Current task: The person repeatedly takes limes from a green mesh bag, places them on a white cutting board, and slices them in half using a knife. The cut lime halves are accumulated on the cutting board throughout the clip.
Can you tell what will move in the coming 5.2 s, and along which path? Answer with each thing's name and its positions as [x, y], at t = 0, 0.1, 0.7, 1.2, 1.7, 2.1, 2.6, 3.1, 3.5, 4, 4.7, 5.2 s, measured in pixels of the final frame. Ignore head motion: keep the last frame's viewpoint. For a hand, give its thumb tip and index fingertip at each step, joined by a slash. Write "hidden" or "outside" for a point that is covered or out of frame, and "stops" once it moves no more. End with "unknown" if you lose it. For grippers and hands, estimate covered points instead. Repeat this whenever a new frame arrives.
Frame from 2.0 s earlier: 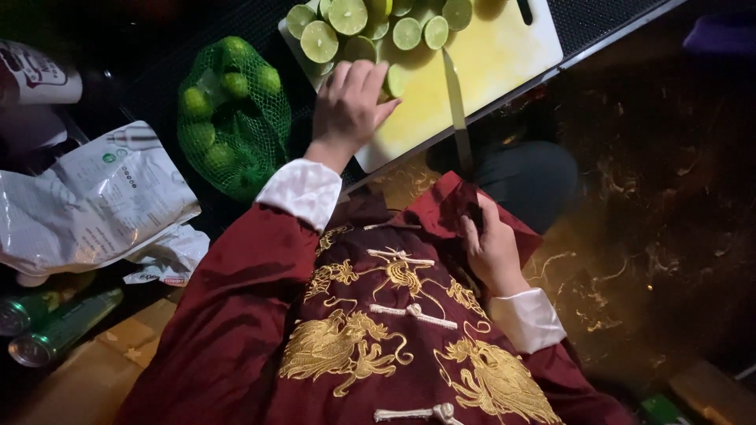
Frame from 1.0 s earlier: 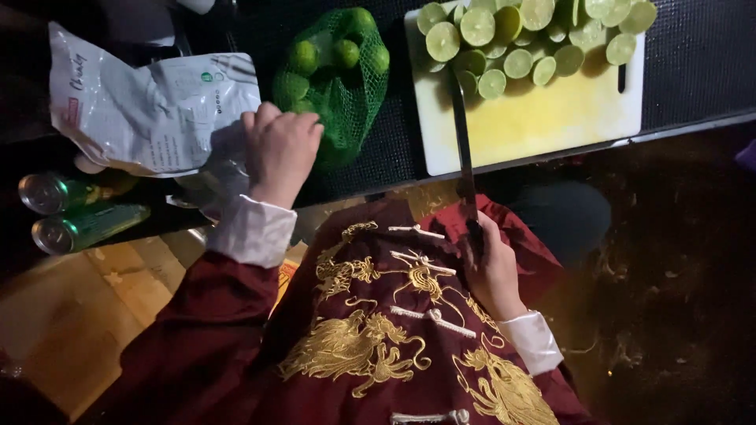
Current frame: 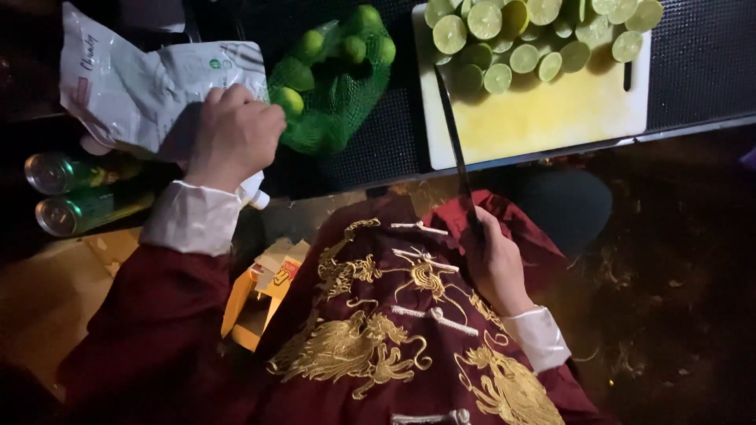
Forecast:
kitchen knife: [457, 153] [456, 153] [470, 156] [474, 155] [478, 157] [494, 168] [480, 199] [481, 193] [470, 179] [712, 223] [652, 208] [473, 207]
lime: [286, 102] [283, 98] [286, 100] [286, 104] [292, 101] [445, 157] [445, 137] [446, 133] [440, 137] [446, 130] [451, 128] [444, 142]
left hand: [270, 114]/[272, 124] [282, 109]/[267, 118] [298, 111]/[282, 73] [286, 121]/[290, 93] [317, 117]/[285, 82] [449, 160]/[456, 138] [451, 145]/[455, 129] [453, 146]/[454, 129] [444, 146]/[444, 127] [453, 143]/[456, 116] [455, 141]/[460, 120] [448, 155]/[447, 139]
right hand: [469, 238]/[474, 209] [470, 238]/[473, 209] [476, 242]/[484, 211] [478, 241]/[488, 212] [475, 236]/[487, 213] [487, 241]/[499, 218] [493, 274]/[501, 247] [496, 272]/[500, 249] [486, 235]/[491, 215] [609, 297]/[627, 274] [582, 254]/[602, 247] [489, 280]/[494, 255]

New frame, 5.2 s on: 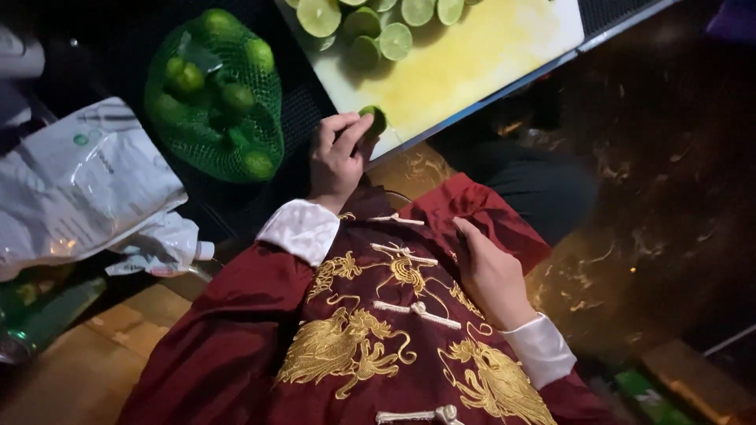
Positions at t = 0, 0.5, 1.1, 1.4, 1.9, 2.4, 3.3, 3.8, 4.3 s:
kitchen knife: [425, 177] [429, 167] [403, 155] [398, 149] [449, 135] [447, 135] [402, 127] [397, 131] [399, 133]
green mesh bag of limes: [216, 97] [216, 97] [216, 97] [216, 97] [216, 97] [216, 97] [205, 104] [203, 121] [211, 115]
lime: [370, 120] [369, 119] [372, 114] [375, 115] [386, 102] [352, 62] [356, 55] stops
lime: [257, 164] [257, 164] [257, 164] [257, 164] [257, 164] [257, 164] [226, 180] [209, 188] [234, 179]
left hand: [378, 133]/[369, 118] [379, 139]/[368, 114] [371, 129]/[368, 125] [365, 130]/[362, 113] [404, 127]/[385, 82] [367, 75]/[343, 46] [258, 173]/[244, 175] [214, 193]/[206, 194] [250, 193]/[226, 160]
right hand: [461, 248]/[459, 221] [463, 240]/[462, 210] [433, 222]/[430, 198] [426, 213]/[427, 185] [457, 215]/[462, 188] [463, 220]/[462, 190] [430, 208]/[429, 178] [425, 208]/[428, 183] [428, 215]/[429, 186]

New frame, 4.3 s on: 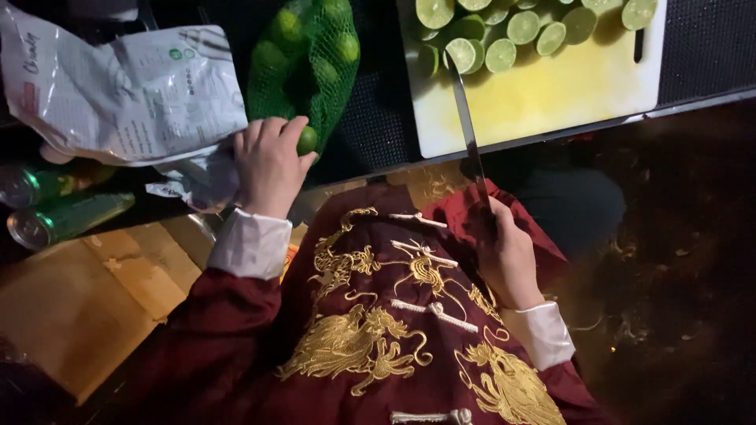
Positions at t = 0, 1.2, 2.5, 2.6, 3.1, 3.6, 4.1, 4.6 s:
kitchen knife: [470, 142] [464, 177] [561, 169] [565, 169] [537, 157] [470, 131] [473, 138] [479, 144]
lime: [302, 139] [452, 123] [483, 120] [507, 95] [503, 57] stops
lime: hidden [294, 28] [294, 28] [294, 28] [294, 28] [274, 30] [254, 31] [249, 33]
left hand: [310, 158]/[302, 119] [439, 133]/[447, 128] [497, 131]/[503, 95] [515, 105]/[526, 76] [444, 81]/[447, 47] [300, 97]/[296, 95] [280, 58]/[256, 21] [260, 50]/[243, 12]
right hand: [475, 225]/[484, 199] [478, 253]/[481, 231] [529, 256]/[542, 233] [532, 255]/[544, 232] [514, 245]/[526, 219] [476, 231]/[487, 194] [481, 225]/[487, 201] [485, 236]/[491, 206]

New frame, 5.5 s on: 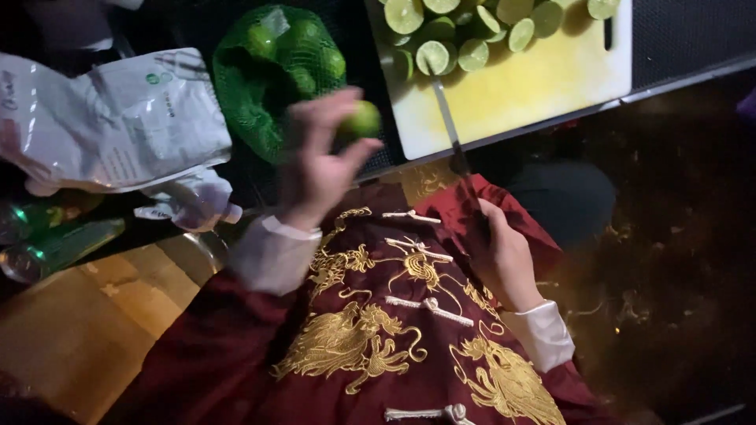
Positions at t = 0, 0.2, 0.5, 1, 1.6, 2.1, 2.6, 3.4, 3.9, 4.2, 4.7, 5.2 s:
kitchen knife: [455, 148] [460, 170] [465, 193] [449, 168] [691, 242] [598, 216] [588, 192] [466, 196] [474, 194] [473, 168] stops
lime: [359, 120] [426, 124] [431, 126] [430, 126] [437, 133] [452, 134] [448, 129] [450, 128] [449, 123] [449, 121] [449, 122] [454, 124]
left hand: [380, 142]/[355, 106] [437, 143]/[428, 118] [436, 146]/[431, 119] [431, 143]/[435, 124] [431, 154]/[439, 124] [445, 147]/[446, 126] [443, 146]/[442, 123] [440, 143]/[449, 127] [444, 141]/[454, 124] [439, 143]/[446, 124] [442, 142]/[456, 122] [445, 142]/[456, 122]
right hand: [467, 236]/[474, 201] [474, 251]/[480, 223] [481, 268]/[486, 242] [464, 240]/[467, 221] [562, 274]/[583, 266] [551, 254]/[562, 249] [539, 237]/[554, 234] [481, 273]/[490, 247] [496, 279]/[501, 249] [492, 239]/[492, 216] [483, 232]/[486, 204] [460, 240]/[472, 214]

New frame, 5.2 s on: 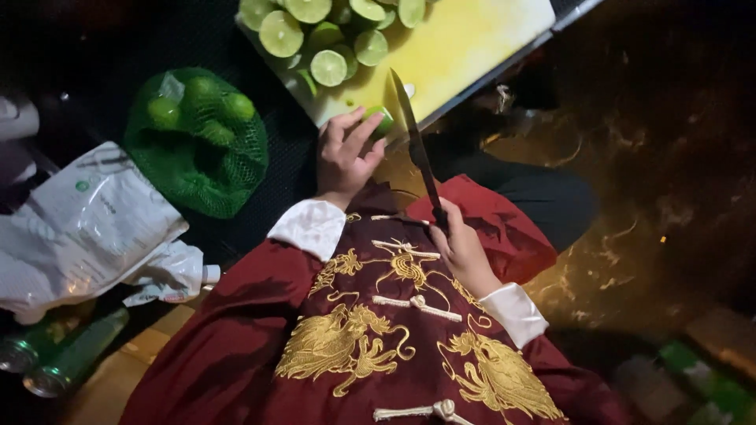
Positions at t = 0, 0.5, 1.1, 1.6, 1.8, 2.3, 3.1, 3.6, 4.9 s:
kitchen knife: [418, 148] [565, 155] [427, 178] [420, 175] [401, 156] [410, 176] [475, 151] [490, 143] [392, 150]
lime: [377, 120] [379, 122] [375, 122] [375, 118] [376, 118] [374, 117] [401, 90] hidden hidden
lime: [163, 112] [163, 112] [163, 112] [163, 112] [163, 112] [163, 112] [163, 112] [163, 112] [156, 135]
left hand: [381, 137]/[381, 116] [384, 139]/[372, 121] [374, 134]/[370, 121] [378, 134]/[373, 126] [374, 136]/[376, 125] [368, 135]/[387, 109] [412, 96]/[411, 52] [441, 11]/outside [185, 141]/[137, 120]
right hand: [432, 227]/[436, 197] [511, 231]/[524, 215] [458, 255]/[461, 228] [451, 248]/[450, 222] [429, 227]/[431, 198] [444, 236]/[436, 210] [477, 234]/[485, 211] [484, 224]/[495, 199] [428, 230]/[425, 198]

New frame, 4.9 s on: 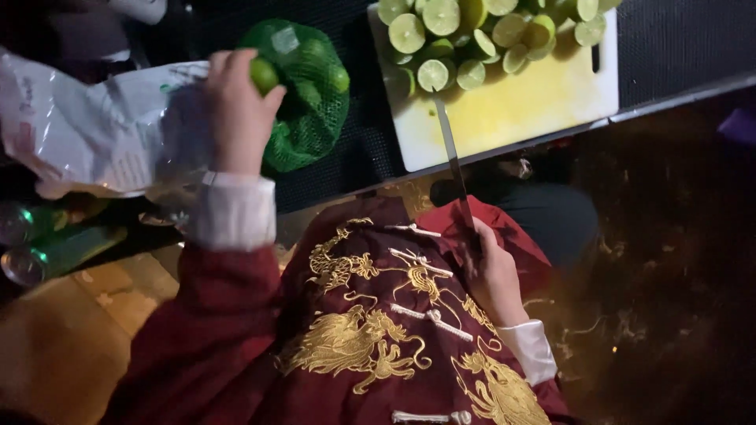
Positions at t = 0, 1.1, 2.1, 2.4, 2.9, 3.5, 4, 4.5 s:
kitchen knife: [455, 168] [465, 187] [450, 182] [465, 187] [667, 160] [597, 154] [447, 190] [443, 175]
green mesh bag of limes: [298, 94] [357, 86] stops
lime: [261, 76] [427, 131] [424, 128] [422, 133] [386, 119] [393, 126] [413, 131] [436, 133]
left hand: [281, 92]/[255, 55] [428, 146]/[431, 128] [425, 148]/[425, 129] [424, 147]/[425, 128] [395, 134]/[387, 117] [400, 136]/[393, 120] [407, 144]/[414, 131] [428, 146]/[434, 136]
right hand: [463, 248]/[469, 219] [469, 264]/[476, 231] [462, 257]/[464, 233] [465, 253]/[471, 232] [582, 222]/[606, 216] [563, 193]/[576, 186] [470, 264]/[474, 236] [458, 250]/[467, 223]

